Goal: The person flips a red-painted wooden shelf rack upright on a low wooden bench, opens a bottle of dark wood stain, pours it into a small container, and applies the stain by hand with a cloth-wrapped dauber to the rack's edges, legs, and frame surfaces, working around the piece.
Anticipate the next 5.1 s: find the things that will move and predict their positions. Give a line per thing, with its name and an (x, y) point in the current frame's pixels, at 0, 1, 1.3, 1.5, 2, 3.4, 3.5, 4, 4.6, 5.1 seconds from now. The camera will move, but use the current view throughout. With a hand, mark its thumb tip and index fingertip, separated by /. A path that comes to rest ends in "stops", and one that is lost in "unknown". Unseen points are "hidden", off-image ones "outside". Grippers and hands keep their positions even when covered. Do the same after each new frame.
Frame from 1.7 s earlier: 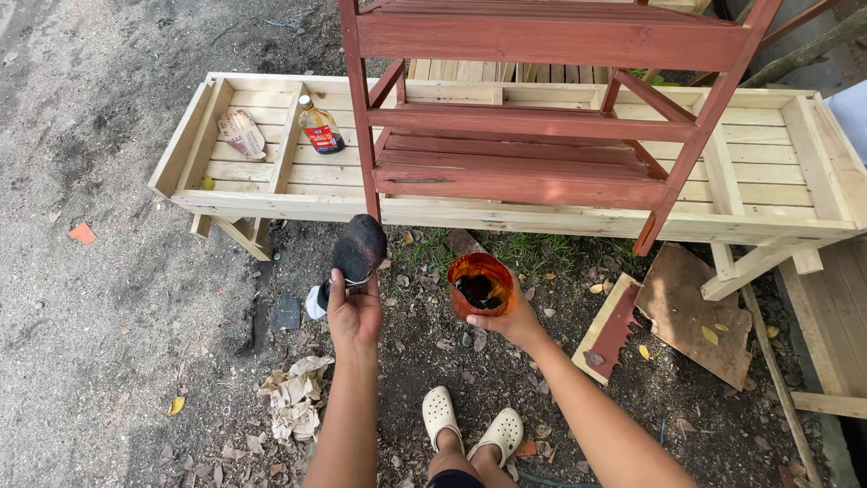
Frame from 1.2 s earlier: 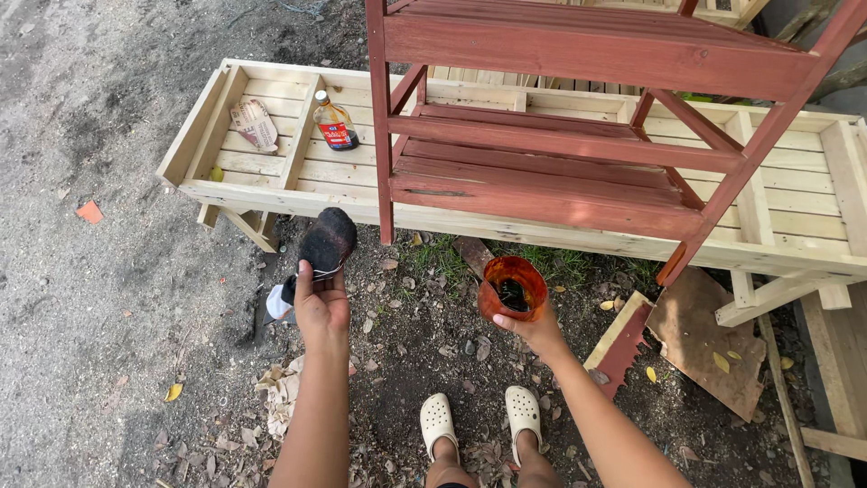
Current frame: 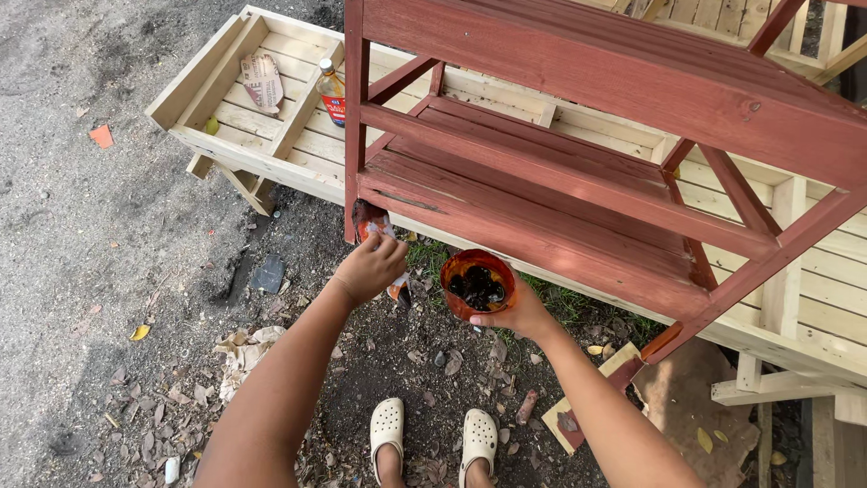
black cloth-wrapped dauber: (378, 236) (341, 292) (325, 288) (331, 277) (322, 246) outside outside outside outside outside
orange-stained cut plastic container: (477, 286) (469, 285) (463, 281) (457, 280) (461, 270) outside outside outside outside (475, 114)
left hand: (391, 269)/(391, 259) (352, 297)/(342, 284) (324, 289)/(311, 287) (331, 278)/(318, 275) (334, 250)/(324, 235) outside outside outside outside outside
right hand: (472, 320)/(479, 262) (459, 321)/(475, 263) (447, 316)/(473, 262) (442, 313)/(484, 257) (438, 298)/(474, 252) outside outside outside (450, 17)/outside (422, 137)/(510, 101)

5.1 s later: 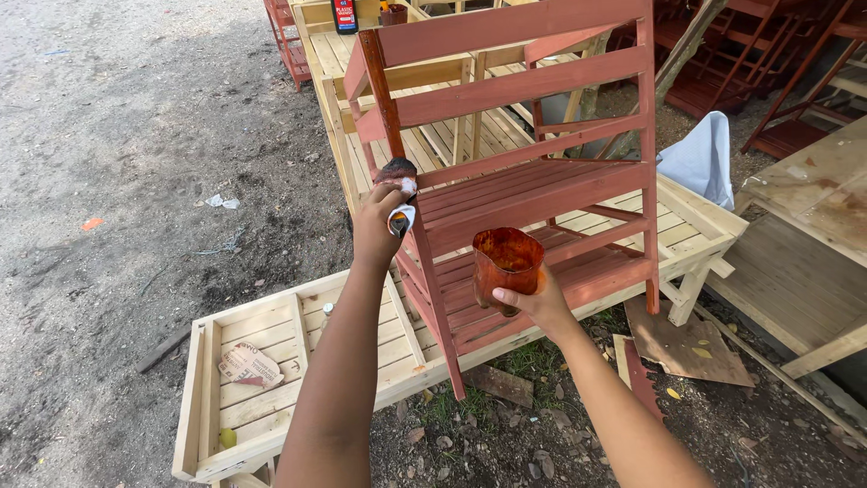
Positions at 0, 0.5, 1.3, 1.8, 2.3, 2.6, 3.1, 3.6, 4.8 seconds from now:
black cloth-wrapped dauber: (400, 190) (421, 266) (450, 367) (475, 452) (459, 409) (444, 383) (456, 408) (436, 330) (388, 57)
orange-stained cut plastic container: (507, 267) (516, 327) (525, 397) (547, 426) (548, 427) (544, 420) (530, 422) (511, 374) (469, 197)
left hand: (405, 209)/(407, 196) (426, 288)/(430, 270) (460, 395)/(460, 375) (481, 468)/(484, 449) (459, 424)/(464, 401) (450, 398)/(449, 381) (454, 415)/(460, 402) (441, 336)/(435, 328) (391, 63)/(381, 50)
right hand: (498, 293)/(509, 252) (507, 356)/(518, 314) (514, 424)/(530, 384) (533, 452)/(552, 414) (533, 453)/(552, 414) (530, 446)/(549, 408) (517, 446)/(536, 405) (500, 398)/(517, 359) (450, 219)/(479, 183)

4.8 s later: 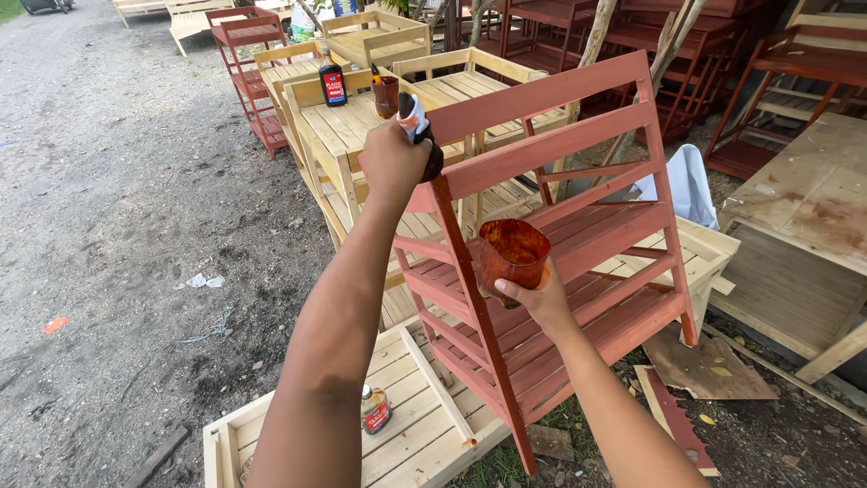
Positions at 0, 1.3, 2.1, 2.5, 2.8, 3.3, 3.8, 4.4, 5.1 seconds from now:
black cloth-wrapped dauber: (420, 133) (391, 173) (414, 237) (429, 276) (439, 302) (453, 348) (473, 398) (496, 464) outside
orange-stained cut plastic container: (512, 258) (529, 260) (529, 302) (547, 331) (549, 354) (564, 402) (584, 435) (595, 466) (595, 480)
left hand: (424, 138)/(413, 127) (383, 170)/(371, 172) (409, 237)/(404, 242) (423, 276)/(419, 281) (433, 304)/(428, 308) (448, 348)/(444, 350) (468, 398)/(467, 399) (488, 460)/(484, 463) outside
right hand: (499, 282)/(517, 242) (516, 284)/(535, 247) (515, 328)/(532, 288) (536, 359)/(551, 318) (538, 382)/(552, 341) (555, 426)/(567, 385) (576, 463)/(584, 420) outside/(598, 450) outside/(598, 464)

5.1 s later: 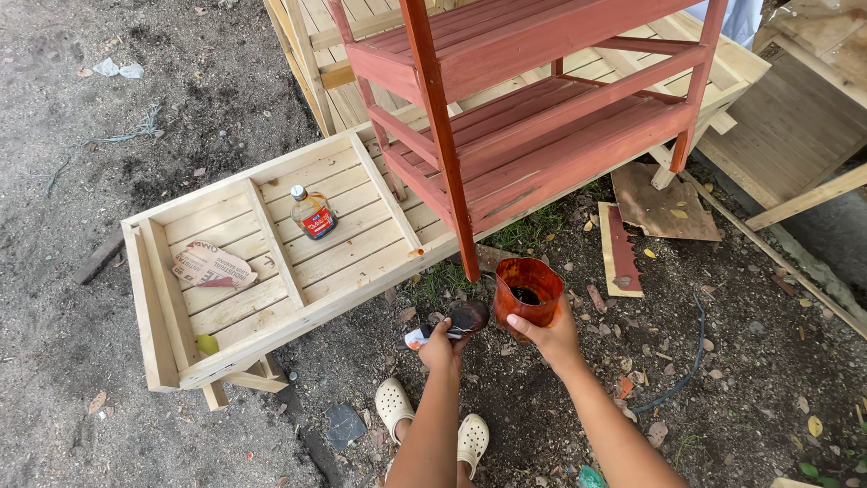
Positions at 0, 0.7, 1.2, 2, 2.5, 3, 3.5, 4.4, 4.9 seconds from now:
black cloth-wrapped dauber: (451, 324) (428, 254) (467, 253) (473, 314) (461, 294) (448, 238) (399, 149) (465, 263) (442, 314)
orange-stained cut plastic container: (527, 296) (540, 305) (531, 325) (541, 352) (551, 343) (552, 314) (535, 288) (535, 348) (538, 340)
left hand: (444, 315)/(443, 319) (417, 244)/(423, 248) (469, 242)/(479, 246) (470, 301)/(467, 303) (457, 290)/(450, 291) (455, 232)/(448, 232) (390, 153)/(389, 153) (469, 253)/(480, 258) (444, 307)/(440, 307)
right hand: (512, 318)/(534, 282) (520, 324)/(551, 292) (505, 338)/(547, 319) (512, 362)/(557, 349) (520, 353)/(565, 339) (521, 325)/(570, 307) (507, 303)/(553, 281) (507, 361)/(556, 343) (510, 354)/(557, 335)

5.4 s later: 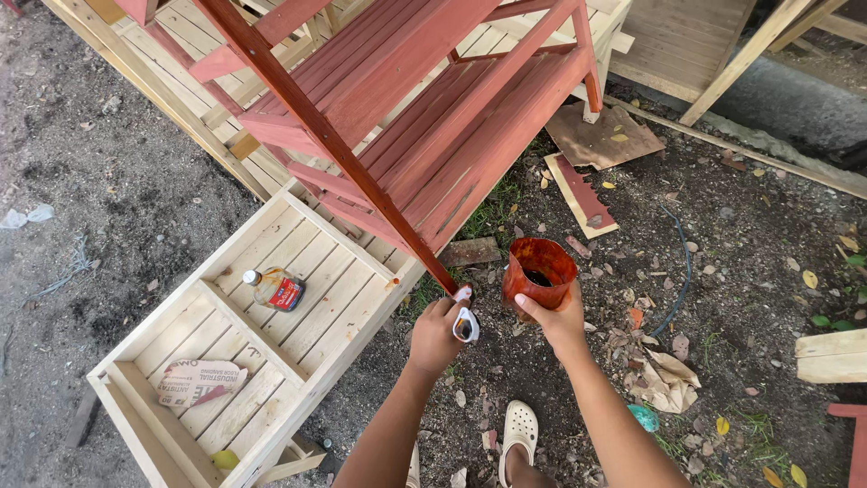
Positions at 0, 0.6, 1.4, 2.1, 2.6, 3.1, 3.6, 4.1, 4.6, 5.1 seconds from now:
black cloth-wrapped dauber: (463, 312) (315, 149) (340, 173) (243, 33) (421, 183) (357, 200) (197, 84) outside outside (227, 154)
orange-stained cut plastic container: (539, 275) (513, 233) (476, 206) (454, 151) (492, 144) (476, 174) (387, 84) (359, 26) (385, 38) (467, 105)
left hand: (461, 327)/(466, 304) (326, 168)/(315, 149) (346, 179)/(333, 170) (274, 38)/(245, 14) (429, 192)/(417, 169) (372, 199)/(352, 190) (215, 83)/(182, 83) outside outside (244, 146)/(219, 136)
right hand: (519, 298)/(544, 265) (499, 261)/(517, 219) (465, 232)/(483, 189) (444, 180)/(460, 138) (489, 172)/(485, 130) (481, 201)/(484, 153) (395, 127)/(401, 38) (368, 72)/outside (397, 81)/outside (488, 136)/(454, 87)

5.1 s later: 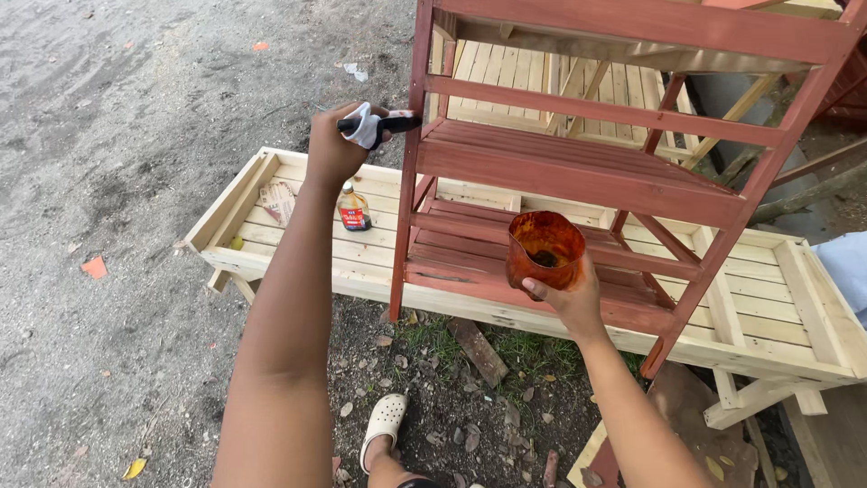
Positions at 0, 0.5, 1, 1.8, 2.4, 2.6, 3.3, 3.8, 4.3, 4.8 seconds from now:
black cloth-wrapped dauber: (377, 125) (400, 293) (427, 302) (428, 357) (396, 322) (397, 343) (498, 360) (607, 358) (587, 397) (628, 406)
orange-stained cut plastic container: (545, 252) (523, 315) (537, 337) (552, 338) (527, 360) (534, 356) (605, 390) (684, 445) (732, 456) (727, 448)
left hand: (388, 130)/(383, 114) (399, 301)/(402, 284) (426, 318)/(436, 301) (438, 381)/(445, 366) (414, 351)/(410, 340) (417, 367)/(413, 361) (502, 359)/(492, 350) (597, 353)/(596, 352) (583, 393)/(580, 394) (622, 411)/(638, 399)
right hand: (528, 281)/(557, 236) (507, 344)/(535, 301) (518, 361)/(550, 326) (544, 367)/(558, 325) (523, 391)/(529, 341) (531, 386)/(538, 338) (586, 410)/(619, 380) (655, 455)/(701, 445) (704, 467)/(748, 451) (704, 462)/(743, 445)

